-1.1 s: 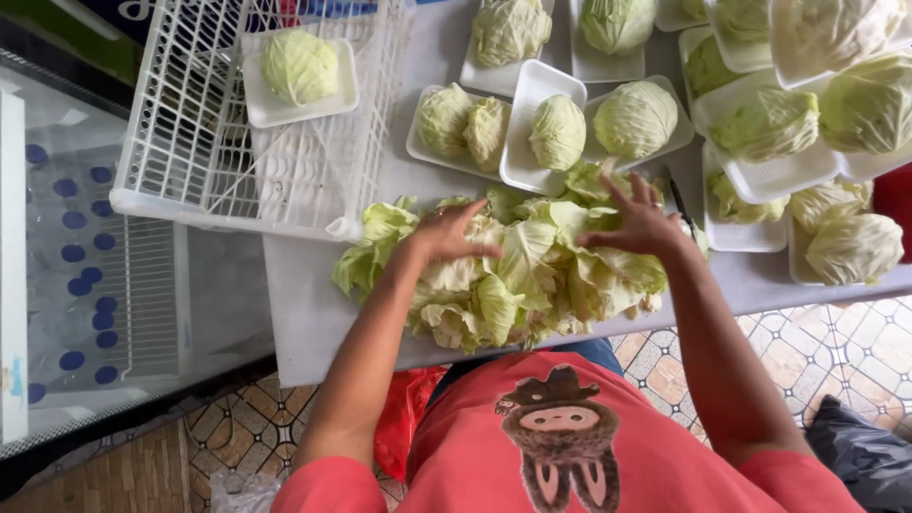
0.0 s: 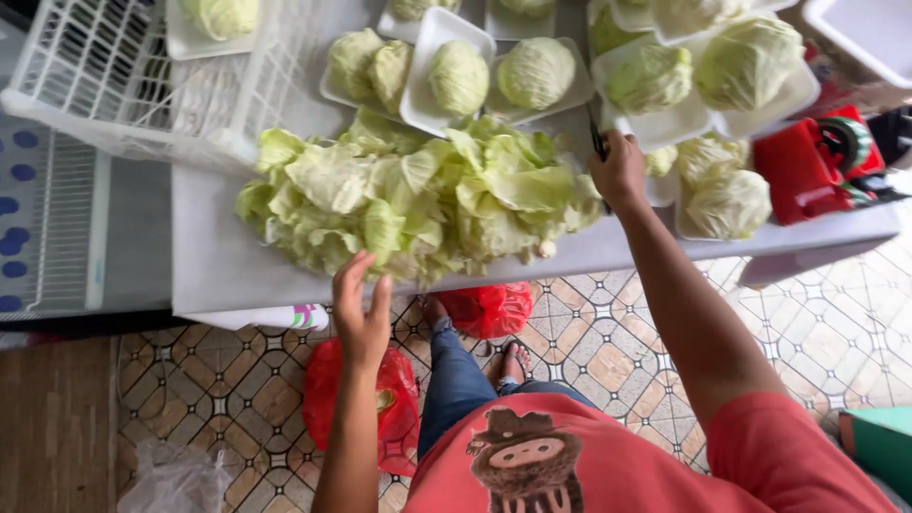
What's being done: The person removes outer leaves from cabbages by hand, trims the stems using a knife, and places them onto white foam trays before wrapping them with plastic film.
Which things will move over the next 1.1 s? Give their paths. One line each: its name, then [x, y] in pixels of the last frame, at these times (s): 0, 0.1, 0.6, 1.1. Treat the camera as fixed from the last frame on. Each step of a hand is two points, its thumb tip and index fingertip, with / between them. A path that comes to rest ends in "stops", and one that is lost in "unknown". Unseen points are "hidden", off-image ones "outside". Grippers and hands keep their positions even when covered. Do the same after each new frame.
black-handled knife: [597, 143] [613, 150] [886, 143] outside
left hand: [385, 275]/[372, 255] [389, 301]/[374, 282] [470, 277]/[472, 264] [543, 235]/[536, 224]
right hand: [593, 158]/[602, 141] [609, 148]/[615, 134] [877, 154]/[898, 130] outside

